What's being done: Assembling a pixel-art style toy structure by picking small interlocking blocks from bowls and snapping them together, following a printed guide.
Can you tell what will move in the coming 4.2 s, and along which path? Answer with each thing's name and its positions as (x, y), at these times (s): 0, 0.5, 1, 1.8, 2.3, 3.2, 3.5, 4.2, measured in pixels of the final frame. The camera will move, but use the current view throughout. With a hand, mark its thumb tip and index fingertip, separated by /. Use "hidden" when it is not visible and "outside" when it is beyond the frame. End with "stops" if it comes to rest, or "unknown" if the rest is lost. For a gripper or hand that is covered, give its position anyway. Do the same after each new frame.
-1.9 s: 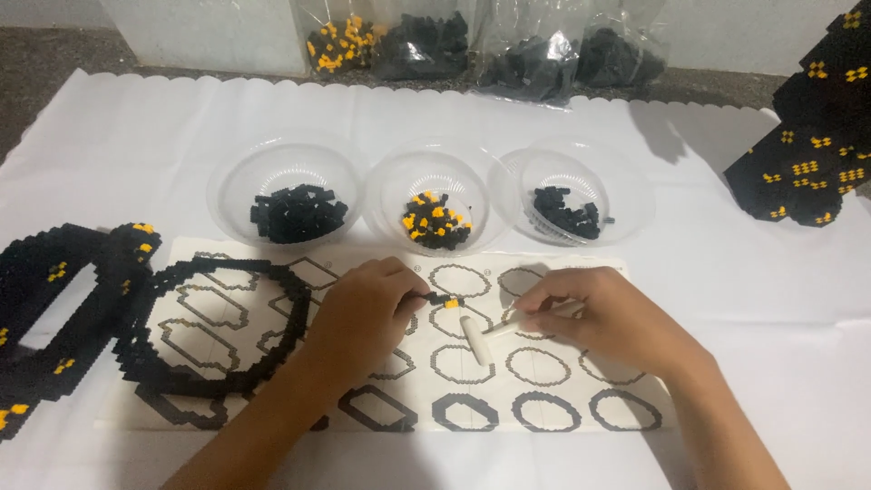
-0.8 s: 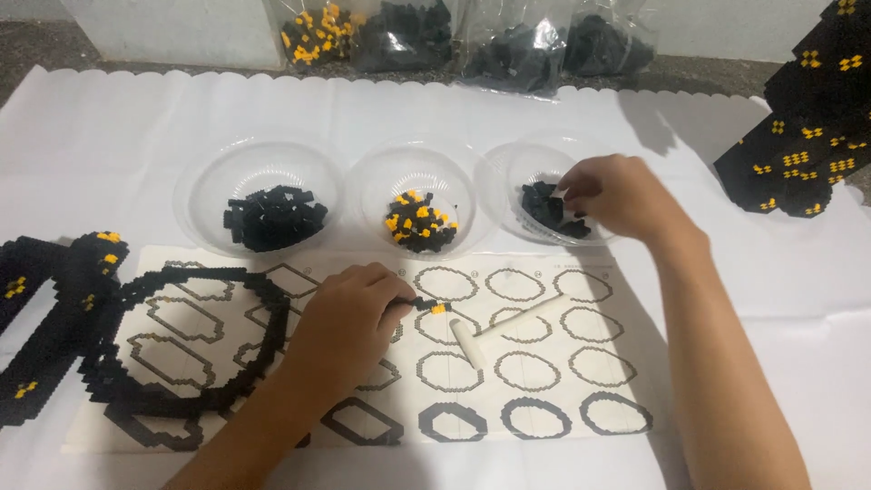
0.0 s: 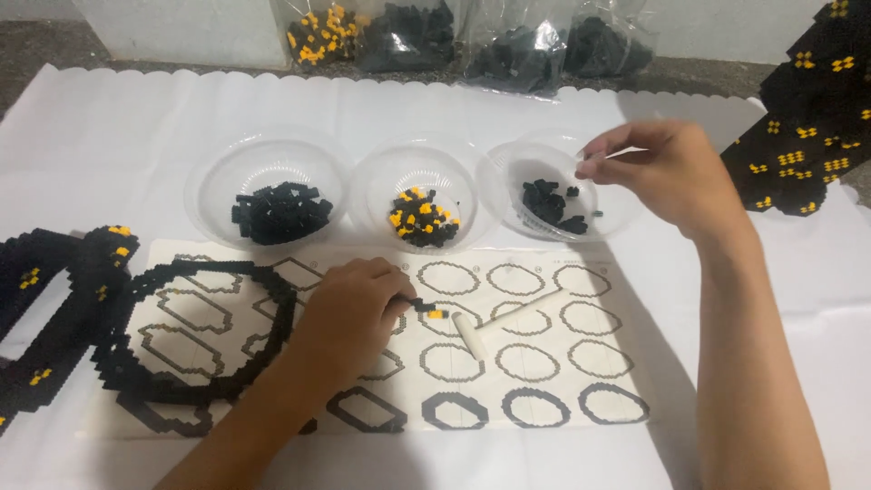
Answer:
curved black and yellow block strip: (419, 306) (309, 341) (309, 341) (309, 341) (309, 341) (431, 313) (403, 313) (382, 421)
tiny black block: (580, 157) hidden hidden (409, 251) hidden hidden hidden (431, 290)
left hand: (400, 301)/(408, 302) (465, 306)/(468, 288) (505, 307)/(504, 305) (410, 250)/(416, 243) (461, 298)/(464, 282) (427, 318)/(431, 304) (426, 316)/(434, 303) (429, 301)/(434, 286)
right hand: (579, 170)/(590, 164) (465, 305)/(466, 293) (504, 310)/(519, 283) (591, 194)/(606, 176) (464, 299)/(459, 275) (528, 259)/(514, 263) (508, 274)/(489, 276) (449, 332)/(434, 325)

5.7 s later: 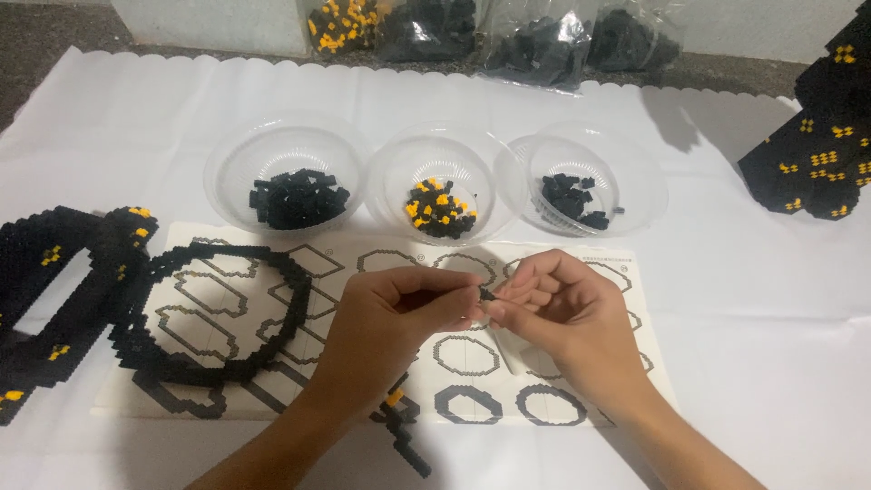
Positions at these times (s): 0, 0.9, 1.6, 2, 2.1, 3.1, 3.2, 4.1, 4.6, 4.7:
small white toy mallet: (512, 357) (512, 357) (512, 357) (534, 344) (529, 340) (534, 343) (526, 332) (512, 270) (519, 257) (516, 257)
curved black and yellow block strip: (397, 412) (397, 412) (441, 285) (420, 298) (420, 298) (440, 285) (438, 284) (439, 300) (449, 303) (449, 303)
tiny black block: (486, 294) (486, 297) (487, 290) (455, 316) (457, 315) (467, 304) (462, 302) (460, 314) stops
left hand: (474, 300)/(478, 281) (476, 302)/(481, 287) (437, 299)/(445, 274) (419, 304)/(427, 290) (418, 307)/(424, 278) (425, 286)/(437, 273) (421, 285)/(435, 273) (444, 310)/(447, 287) (445, 305)/(443, 299) (445, 305)/(443, 299)
right hand: (493, 312)/(511, 295) (489, 315)/(508, 294) (494, 316)/(492, 280) (563, 349)/(562, 338) (563, 331)/(556, 334) (547, 346)/(549, 352) (547, 334)/(545, 339) (539, 284)/(526, 280) (547, 279)/(530, 264) (537, 276)/(523, 251)

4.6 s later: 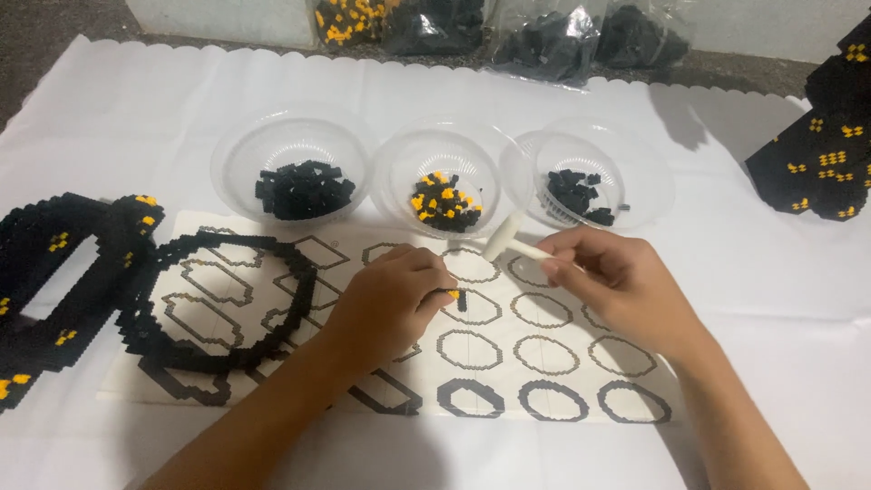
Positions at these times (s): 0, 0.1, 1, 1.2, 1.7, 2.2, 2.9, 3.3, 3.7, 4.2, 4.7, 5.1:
small white toy mallet: (525, 249) (523, 249) (490, 280) (485, 295) (491, 277) (491, 273) (495, 268) (484, 271) (494, 262) (485, 271) (467, 279) (451, 293)
curved black and yellow block strip: (453, 295) (453, 295) (456, 297) (449, 296) (455, 295) (451, 294) (417, 284) (399, 284) (425, 283) (455, 291) (449, 292) (427, 304)
tiny black block: (463, 302) (462, 302) (463, 304) (462, 304) (462, 303) (461, 302) (460, 303) (460, 303) (483, 298) hidden hidden hidden
left hand: (449, 297)/(447, 291) (450, 297)/(447, 291) (451, 295)/(449, 287) (450, 297)/(448, 290) (451, 294)/(449, 289) (450, 293)/(448, 290) (434, 287)/(441, 261) (362, 288)/(376, 272) (379, 301)/(392, 282) (417, 299)/(423, 284) (398, 306)/(408, 284) (398, 309)/(403, 299)
right hand: (552, 272)/(535, 257) (543, 270)/(528, 244) (523, 302)/(506, 298) (516, 309)/(503, 312) (525, 297)/(509, 299) (520, 289)/(501, 289) (526, 284)/(508, 283) (509, 291)/(491, 287) (518, 281)/(502, 275) (512, 291)/(500, 291) (498, 296)/(486, 296) (483, 305)/(477, 319)

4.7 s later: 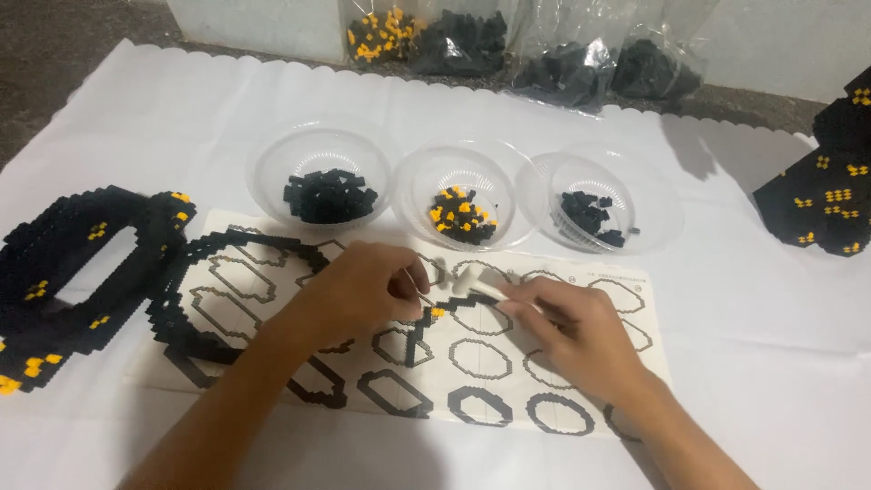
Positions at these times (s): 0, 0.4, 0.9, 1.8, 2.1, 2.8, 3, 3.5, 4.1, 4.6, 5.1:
small white toy mallet: (486, 289) (469, 301) (447, 322) (552, 272) (579, 286) (573, 308) (585, 305) (570, 316) (581, 297) (584, 317) (556, 344)
curved black and yellow block strip: (464, 301) (443, 311) (459, 302) (470, 301) (470, 300) (470, 301) (471, 300) (472, 301) (472, 300) (473, 301) (487, 262)
tiny black block: hidden hidden hidden (534, 322) (536, 320) (537, 324) (536, 322) (535, 323) (538, 322) (538, 322) (557, 299)
left hand: (415, 311)/(425, 292) (416, 314)/(420, 305) (417, 311)/(417, 308) (416, 312)/(426, 295) (419, 314)/(419, 308) (419, 315)/(420, 309) (420, 316)/(421, 309) (421, 317)/(420, 308) (420, 316)/(423, 310) (440, 302)/(445, 279) (457, 270)/(466, 248)
right hand: (512, 307)/(501, 306) (498, 315)/(491, 328) (476, 338)/(467, 336) (590, 296)/(565, 290) (601, 303)/(600, 314) (592, 321)/(593, 329) (602, 318)/(601, 328) (589, 327)/(587, 339) (592, 311)/(590, 321) (595, 329)/(583, 321) (567, 321)/(552, 297)

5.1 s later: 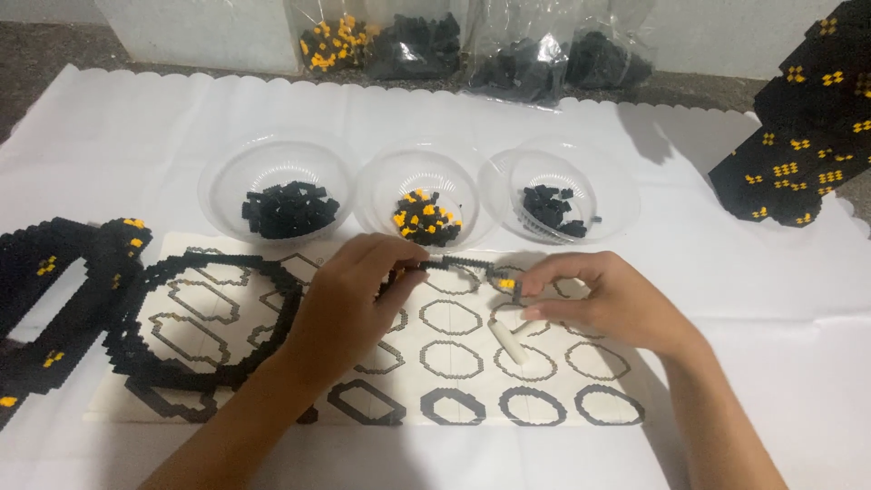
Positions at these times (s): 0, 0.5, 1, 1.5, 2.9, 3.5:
curved black and yellow block strip: (446, 263) (439, 245) (417, 249) (401, 261) (273, 195) (412, 282)
tiny black block: (517, 293) (513, 275) (504, 275) (489, 292) (369, 225) (433, 374)
left hand: (417, 273)/(423, 250) (410, 262)/(415, 243) (448, 290)/(453, 265) (443, 283)/(443, 254) (326, 192)/(328, 185) (450, 329)/(432, 329)
right hand: (529, 313)/(514, 291) (511, 288)/(504, 279) (506, 290)/(493, 294) (492, 304)/(480, 309) (438, 190)/(434, 177) (434, 190)/(419, 179)

